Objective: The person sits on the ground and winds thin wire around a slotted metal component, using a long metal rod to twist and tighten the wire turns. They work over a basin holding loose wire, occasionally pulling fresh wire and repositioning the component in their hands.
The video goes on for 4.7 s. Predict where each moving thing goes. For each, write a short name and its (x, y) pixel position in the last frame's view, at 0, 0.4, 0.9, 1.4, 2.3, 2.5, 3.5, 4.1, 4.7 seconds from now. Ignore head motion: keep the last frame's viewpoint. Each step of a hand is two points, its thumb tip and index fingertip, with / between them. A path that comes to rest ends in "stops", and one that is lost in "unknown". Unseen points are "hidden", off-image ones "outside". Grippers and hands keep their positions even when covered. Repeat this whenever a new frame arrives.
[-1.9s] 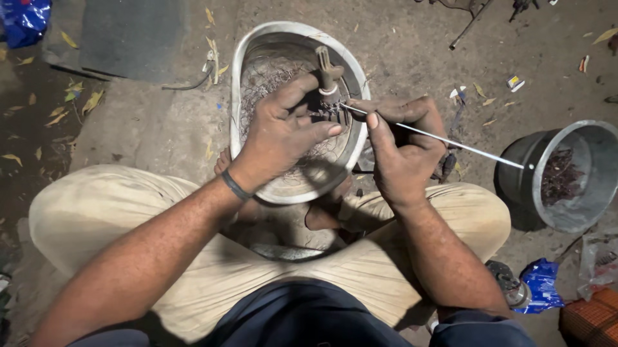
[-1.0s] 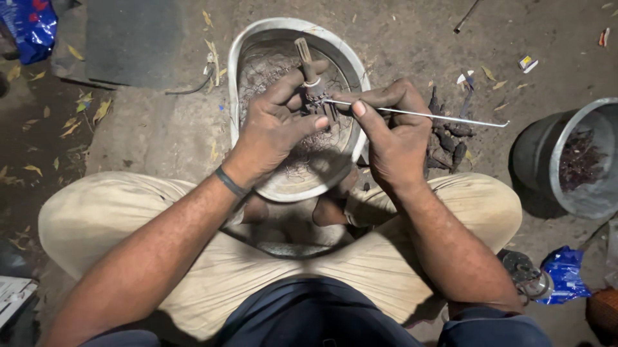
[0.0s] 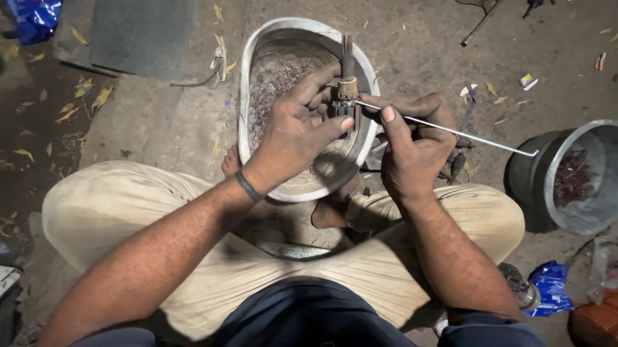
slotted metal armature with shaft: (347, 90) (349, 87) (346, 84) (341, 101) (356, 92) (353, 88) (360, 97) (362, 97) (322, 98)
long thin metal rod with hooked end: (445, 129) (443, 131) (444, 125) (433, 136) (447, 138) (445, 131) (431, 100) (447, 86) (420, 100)
left hand: (348, 122)/(341, 65) (354, 120)/(343, 67) (351, 117)/(337, 66) (348, 131)/(333, 81) (364, 119)/(351, 72) (362, 118)/(351, 70) (368, 127)/(359, 82) (368, 127)/(361, 80) (326, 115)/(322, 72)
right hand: (388, 107)/(402, 113) (387, 109)/(402, 113) (386, 104)/(401, 109) (379, 119)/(397, 124) (390, 112)/(403, 117) (388, 110)/(401, 114) (400, 104)/(399, 103) (406, 105)/(399, 93) (367, 144)/(373, 133)

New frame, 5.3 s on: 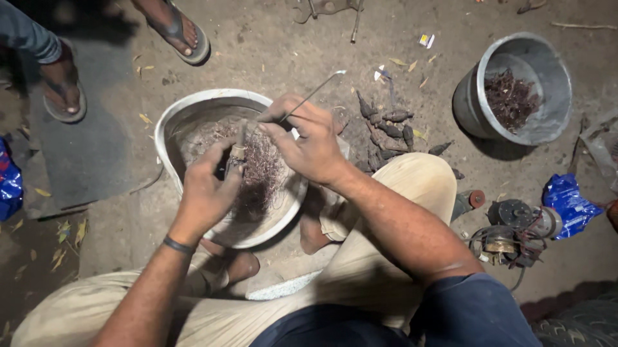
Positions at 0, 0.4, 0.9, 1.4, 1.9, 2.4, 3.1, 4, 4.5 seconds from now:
slotted metal armature with shaft: (238, 157) (208, 139) (215, 140) (208, 134) (185, 121) (187, 126) (206, 133) (176, 129) (204, 137)
long thin metal rod with hooked end: (300, 104) (291, 132) (281, 165) (285, 160) (312, 139) (263, 172) (301, 126) (296, 132) (294, 135)
left hand: (234, 169)/(233, 141) (212, 152)/(215, 127) (218, 155)/(220, 124) (218, 146)/(209, 119) (193, 130)/(187, 113) (177, 131)/(184, 109) (218, 147)/(214, 114) (191, 122)/(181, 106) (217, 140)/(209, 114)
right hand: (267, 123)/(265, 119) (270, 120)/(261, 108) (230, 144)/(230, 132) (236, 137)/(240, 136) (251, 118)/(254, 115) (232, 155)/(229, 136) (252, 106)/(254, 105) (245, 118)/(248, 115) (250, 102)/(252, 98)

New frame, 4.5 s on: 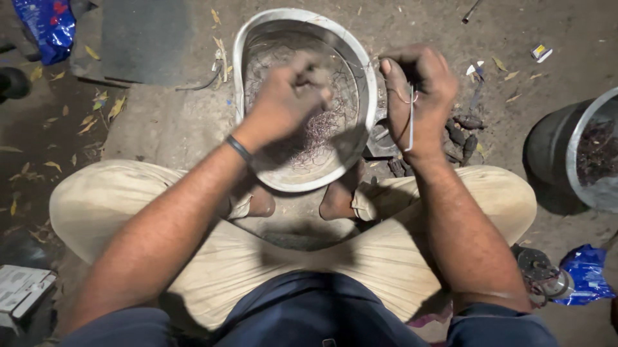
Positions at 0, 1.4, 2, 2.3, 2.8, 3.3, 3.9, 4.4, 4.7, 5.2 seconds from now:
slotted metal armature with shaft: (314, 79) (326, 81) (279, 35) (258, 50) (297, 64) (290, 76) (308, 88) (322, 71) (325, 68) (321, 54)
long thin metal rod with hooked end: (411, 114) hidden (363, 121) (423, 93) (381, 91) hidden hidden (420, 84) (444, 71) (434, 82)
left hand: (327, 88)/(327, 57) (331, 87)/(334, 69) (281, 28)/(279, 13) (264, 28)/(262, 33) (323, 70)/(310, 58) (311, 77)/(301, 65) (334, 98)/(324, 91) (329, 88)/(338, 62) (323, 97)/(344, 46) (334, 87)/(330, 26)
right hand: (384, 62)/(387, 59) (401, 63)/(398, 60) (345, 97)/(351, 89) (396, 62)/(399, 63) (363, 86)/(353, 78) (398, 52)/(371, 52) (455, 45)/(411, 64) (357, 82)/(355, 75) (376, 70)/(379, 65) (364, 80)/(374, 77)

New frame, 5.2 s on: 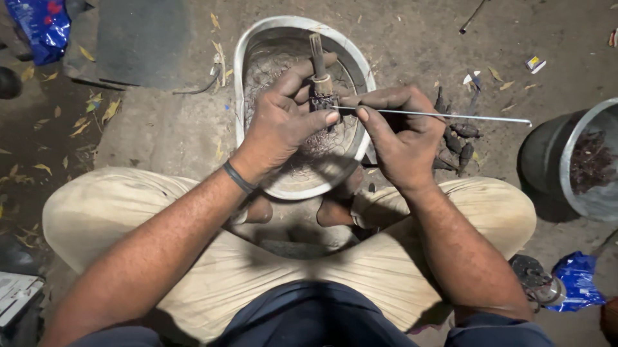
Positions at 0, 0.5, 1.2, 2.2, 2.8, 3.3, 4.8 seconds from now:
slotted metal armature with shaft: (323, 85) (324, 78) (316, 80) (309, 80) (299, 89) (285, 93) (275, 107)
long thin metal rod with hooked end: (432, 115) (441, 113) (417, 107) (406, 116) (392, 127) (369, 137) (350, 133)
left hand: (335, 118)/(331, 58) (332, 120)/(326, 60) (336, 116)/(323, 71) (327, 115)/(306, 51) (318, 119)/(290, 61) (306, 121)/(276, 67) (296, 139)/(280, 83)
right hand: (364, 109)/(374, 107) (375, 98)/(389, 99) (360, 98)/(379, 101) (350, 100)/(367, 107) (332, 106)/(348, 109) (319, 114)/(335, 117) (312, 128)/(328, 126)

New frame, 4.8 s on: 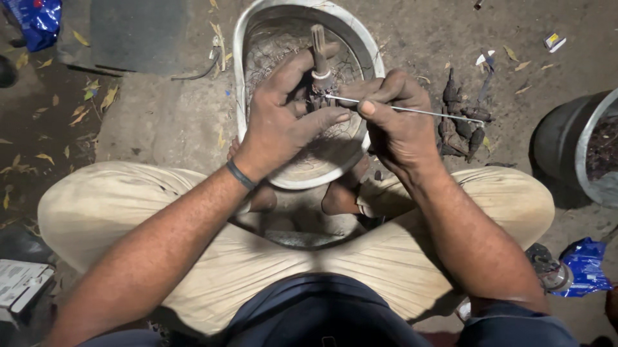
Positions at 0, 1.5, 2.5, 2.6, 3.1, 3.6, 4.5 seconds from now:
slotted metal armature with shaft: (322, 81) (347, 86) (344, 70) (343, 72) (339, 69) (343, 72) (355, 95)
long thin metal rod with hooked end: (406, 109) (425, 125) (459, 100) (456, 101) (455, 91) (444, 80) (385, 78)
left hand: (344, 116)/(329, 53) (353, 124)/(354, 63) (357, 111)/(348, 37) (355, 112)/(345, 37) (355, 114)/(335, 39) (351, 105)/(345, 44) (358, 122)/(377, 73)
right hand: (363, 104)/(378, 102) (365, 111)/(376, 108) (392, 93)/(405, 95) (391, 94)/(404, 96) (397, 86)/(414, 86) (394, 109)/(392, 96) (404, 88)/(414, 87)

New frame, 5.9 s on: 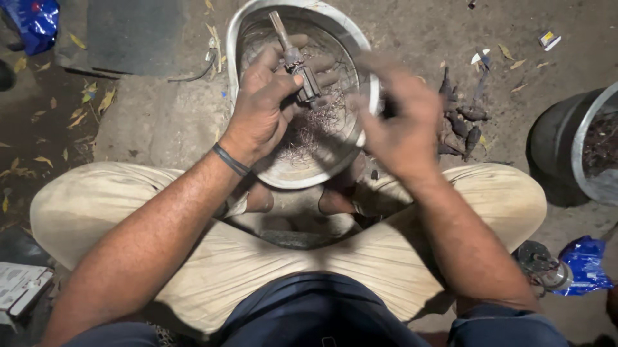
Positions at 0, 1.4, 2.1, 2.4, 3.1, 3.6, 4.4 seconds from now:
slotted metal armature with shaft: (295, 61) (291, 50) (304, 58) (331, 79) (318, 67) (330, 87) (267, 30)
long thin metal rod with hooked end: hidden hidden (334, 110) (419, 64) (437, 49) (425, 60) (372, 108)
left hand: (299, 73)/(304, 42) (287, 62)/(298, 29) (296, 78)/(316, 43) (333, 106)/(335, 69) (323, 93)/(330, 61) (339, 119)/(330, 85) (251, 33)/(273, 12)
right hand: (356, 91)/(368, 57) (376, 74)/(390, 77) (344, 100)/(349, 82) (384, 62)/(381, 61) (376, 64)/(380, 62) (385, 67)/(380, 71) (356, 101)/(361, 86)

